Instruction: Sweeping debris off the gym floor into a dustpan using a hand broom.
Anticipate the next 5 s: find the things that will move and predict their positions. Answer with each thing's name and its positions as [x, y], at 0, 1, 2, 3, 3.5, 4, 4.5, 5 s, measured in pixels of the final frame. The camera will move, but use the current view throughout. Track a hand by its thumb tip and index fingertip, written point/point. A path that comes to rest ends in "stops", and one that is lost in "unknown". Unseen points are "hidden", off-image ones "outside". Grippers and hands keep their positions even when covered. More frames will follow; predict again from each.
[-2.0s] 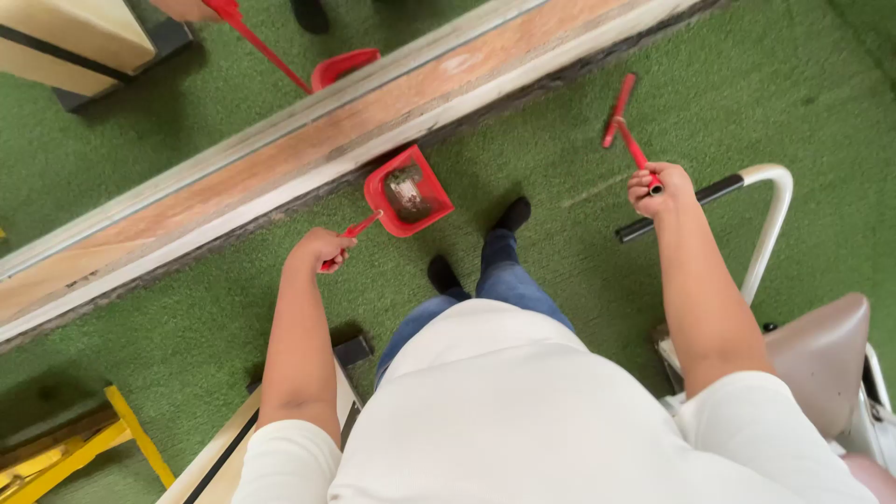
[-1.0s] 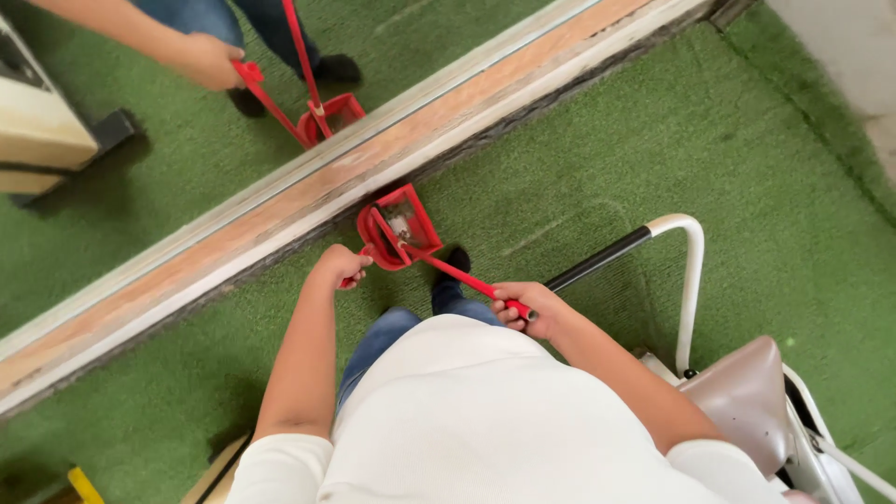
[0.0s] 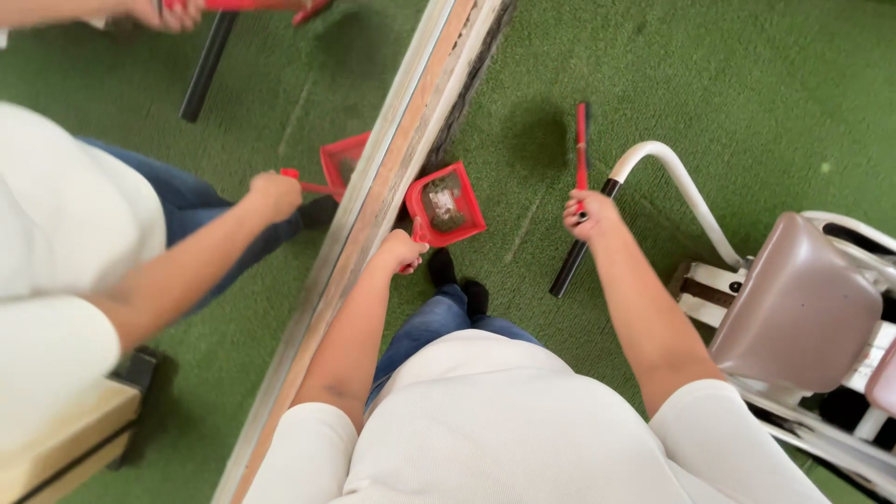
red long-handled dustpan: [444, 207] [499, 129] [575, 68] outside outside outside outside outside
red broom with black bristles: [581, 157] [638, 97] [640, 90] [892, 44] outside outside outside outside
left hand: [428, 246]/[419, 257] [451, 186]/[446, 192] [538, 97]/[533, 100] outside outside outside outside outside
right hand: [572, 191]/[574, 194] [661, 167]/[653, 174] [633, 141]/[640, 145] outside [722, 5]/[728, 5] outside outside outside

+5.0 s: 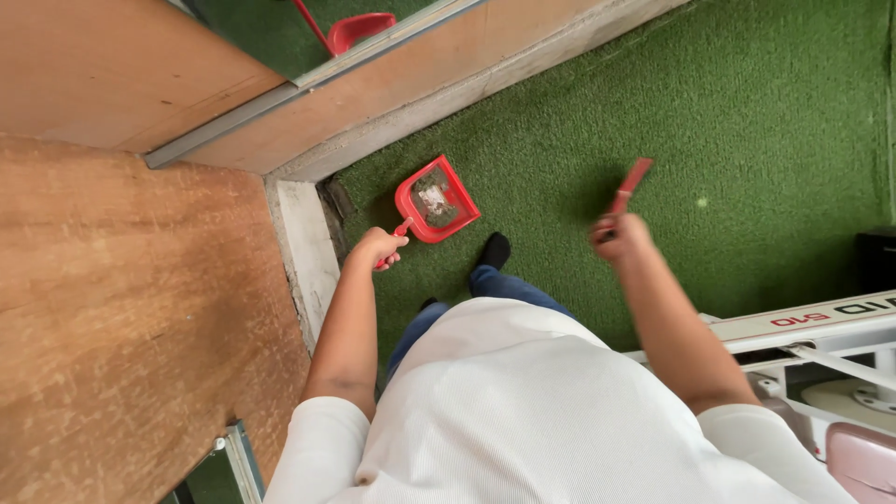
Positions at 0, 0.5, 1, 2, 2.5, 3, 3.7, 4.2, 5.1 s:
red long-handled dustpan: [434, 202] [438, 197] [433, 207] [470, 194] [593, 169] [629, 166] [762, 160] [790, 100] [863, 41]
red broom with black bristles: [623, 196] [504, 210] [599, 151] [555, 246] [657, 307] [662, 232] [778, 272] [791, 278] outside
left hand: [407, 240]/[398, 252] [406, 234]/[404, 243] [409, 249]/[412, 257] [420, 246]/[412, 249] [536, 198]/[527, 200] [597, 187]/[591, 189] [705, 152]/[696, 153] [745, 97]/[741, 92] [819, 2]/outside
right hand: [611, 210]/[614, 214] [567, 230]/[578, 236] [581, 196]/[586, 200] [551, 334]/[545, 332] [646, 337]/[646, 343] [639, 260]/[641, 268] [753, 342]/[748, 339] [768, 284]/[763, 286] outside

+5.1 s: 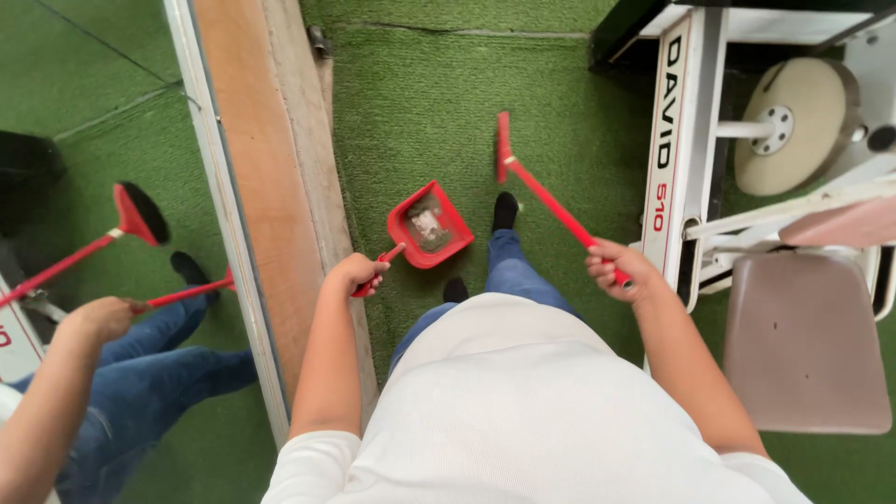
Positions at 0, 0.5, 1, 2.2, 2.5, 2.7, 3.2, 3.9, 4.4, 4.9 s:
red long-handled dustpan: [427, 227] [443, 155] [447, 161] [380, 229] [373, 239] [367, 247] [361, 253] [356, 195] [359, 169] [318, 82]
red broom with black bristles: [540, 193] [623, 116] [506, 127] [427, 213] [411, 146] [394, 98] [388, 210] outside [367, 102] outside
left hand: [387, 265]/[381, 275] [437, 208]/[433, 217] [444, 201]/[443, 210] [405, 264]/[409, 270] [399, 280]/[402, 288] [401, 294]/[405, 302] [396, 283]/[401, 289] [400, 249]/[402, 257] [392, 199]/[397, 207] [343, 146]/[346, 155]
right hand: [594, 247]/[593, 242] [613, 130]/[621, 120] [562, 122]/[568, 124] [483, 196]/[475, 194] [476, 132]/[465, 132] [442, 115]/[442, 108] [441, 173]/[436, 172] outside [405, 68]/[400, 74] outside

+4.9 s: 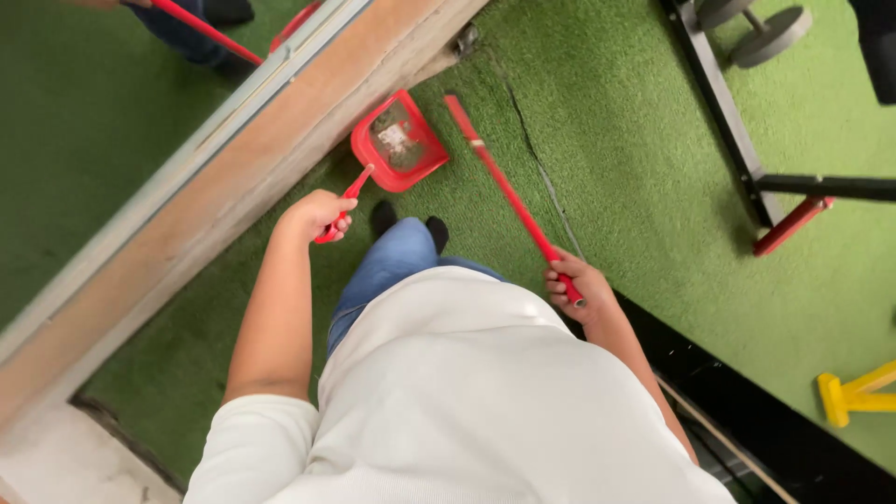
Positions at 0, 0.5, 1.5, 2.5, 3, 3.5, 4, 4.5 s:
red long-handled dustpan: [396, 143] [498, 69] [555, 13] outside outside outside outside [772, 27]
red broom with black bristles: [507, 190] [657, 232] [697, 124] [696, 43] [803, 154] [785, 140] [787, 30] [774, 233]
left hand: [354, 201]/[347, 209] [440, 114]/[432, 119] [488, 20]/[478, 23] outside outside outside outside outside
right hand: [553, 262]/[542, 246] [663, 262]/[661, 259] [679, 195]/[678, 194] [706, 98]/[706, 105] [791, 198]/[787, 198] [762, 138]/[759, 143] [768, 84]/[763, 90] [749, 263]/[745, 259]

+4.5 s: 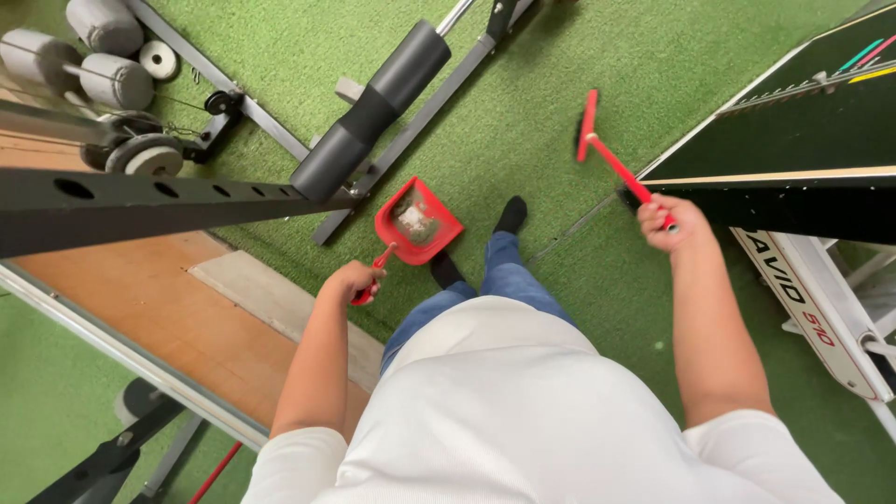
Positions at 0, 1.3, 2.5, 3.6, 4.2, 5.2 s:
red long-handled dustpan: [416, 224] [534, 93] [579, 10] outside outside outside
red broom with black bristles: [612, 161] [635, 132] [626, 38] outside outside outside
left hand: [385, 274]/[379, 281] [496, 129]/[486, 138] [543, 32]/[532, 32] outside outside outside
right hand: [652, 195]/[648, 199] [666, 188]/[662, 176] [636, 80]/[633, 83] outside outside outside

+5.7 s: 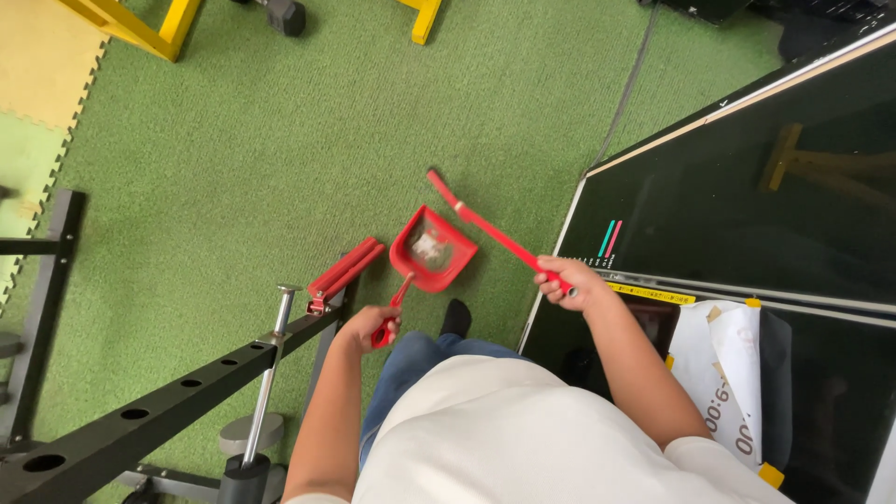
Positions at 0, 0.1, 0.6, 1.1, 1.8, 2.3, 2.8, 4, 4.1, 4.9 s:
red long-handled dustpan: [430, 252] [436, 236] [404, 163] [382, 156] [379, 146] [374, 143] [391, 127] [459, 81] [460, 83] [449, 94]
red broom with black bristles: [491, 231] [511, 214] [572, 175] [450, 185] [542, 136] [414, 166] [487, 140] [518, 95] [530, 86] [535, 75]
left hand: [399, 310]/[395, 318] [403, 295]/[400, 302] [389, 209]/[385, 214] [374, 179]/[367, 179] [358, 174]/[353, 176] [357, 171]/[353, 174] [370, 146]/[363, 148] [459, 100]/[452, 99] [458, 100]/[451, 98] [456, 116]/[455, 120]
right hand: [539, 262]/[540, 263] [547, 251]/[548, 249] [599, 203]/[603, 203] [451, 220]/[456, 224] [529, 173]/[534, 175] [438, 190]/[441, 195] [518, 178]/[518, 178] [561, 112]/[560, 111] [587, 97]/[588, 104] [548, 97]/[554, 102]

